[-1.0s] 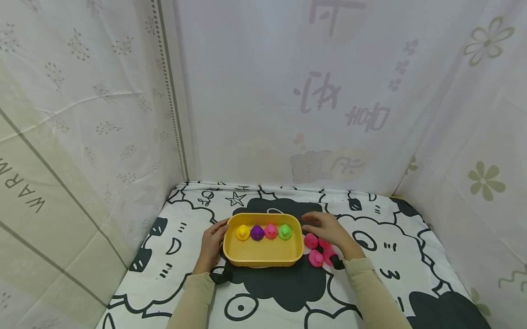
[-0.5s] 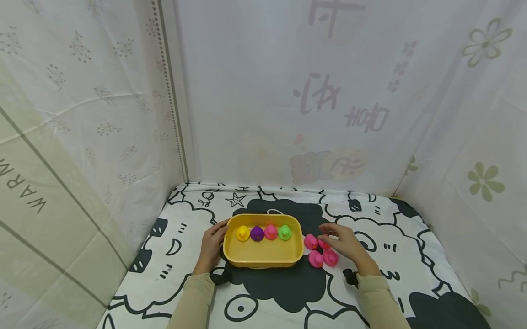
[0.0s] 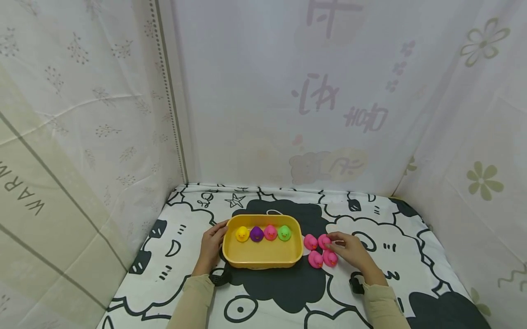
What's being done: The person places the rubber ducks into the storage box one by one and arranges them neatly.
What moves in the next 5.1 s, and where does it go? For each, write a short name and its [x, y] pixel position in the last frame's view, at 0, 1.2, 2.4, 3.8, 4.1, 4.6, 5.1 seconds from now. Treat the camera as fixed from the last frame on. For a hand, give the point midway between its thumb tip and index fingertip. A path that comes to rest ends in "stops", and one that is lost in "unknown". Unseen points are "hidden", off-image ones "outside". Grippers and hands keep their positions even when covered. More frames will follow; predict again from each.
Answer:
pink rubber duck: [324, 241] [324, 242] [325, 231] [251, 235] [245, 242] [242, 247] [242, 250]
right hand: [320, 242] [319, 243] [321, 232] [243, 236] [236, 242] [234, 246] [233, 250]

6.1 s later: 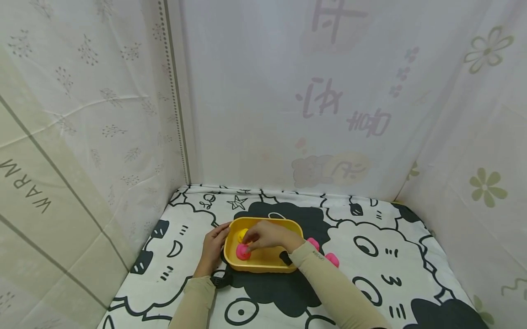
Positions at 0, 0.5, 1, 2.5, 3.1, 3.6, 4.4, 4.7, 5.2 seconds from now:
pink rubber duck: [313, 244] [313, 244] [313, 244] [313, 246] [312, 245] [312, 245] [314, 244] [316, 240] [311, 230]
right hand: [238, 249] [251, 243] [270, 232] [308, 247] [308, 247] [308, 247] [310, 245] [311, 241] [307, 230]

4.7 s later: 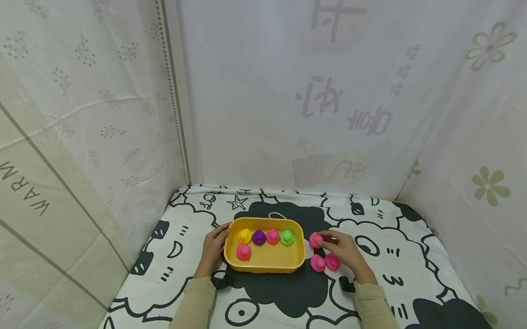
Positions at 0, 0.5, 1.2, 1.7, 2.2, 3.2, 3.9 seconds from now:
pink rubber duck: [316, 240] [311, 230] [288, 228] [267, 238] [262, 241] [259, 253] [258, 254]
right hand: [312, 241] [308, 230] [282, 228] [261, 239] [255, 241] [250, 253] [251, 252]

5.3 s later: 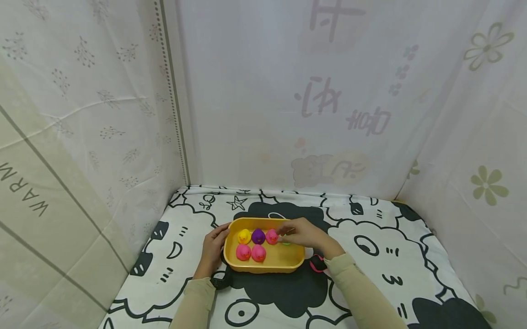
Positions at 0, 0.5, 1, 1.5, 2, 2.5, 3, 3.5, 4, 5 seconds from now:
pink rubber duck: [316, 268] [316, 268] [316, 268] [317, 263] [317, 262] [317, 262] [316, 261] [317, 258] [315, 249] [295, 238]
right hand: [271, 239] [286, 234] [305, 244] [310, 257] [310, 261] [312, 264] [312, 261] [312, 257] [310, 248] [290, 237]

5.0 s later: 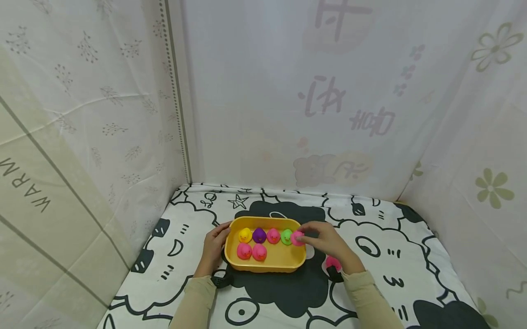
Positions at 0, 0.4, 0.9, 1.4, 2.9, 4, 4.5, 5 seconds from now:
pink rubber duck: [297, 239] [287, 243] [280, 252] [275, 254] stops
right hand: [291, 237] [279, 242] [271, 251] [267, 255] [268, 253] [288, 245] [308, 249] [325, 261]

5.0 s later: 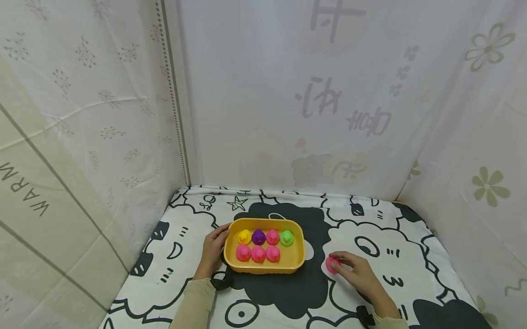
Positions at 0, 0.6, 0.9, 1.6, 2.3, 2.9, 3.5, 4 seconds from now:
pink rubber duck: [333, 264] [333, 264] [333, 264] [334, 265] [328, 256] [307, 239] [291, 242] [288, 253]
right hand: [324, 262] [328, 265] [329, 265] [329, 265] [323, 255] [302, 240] [284, 245] [279, 253]

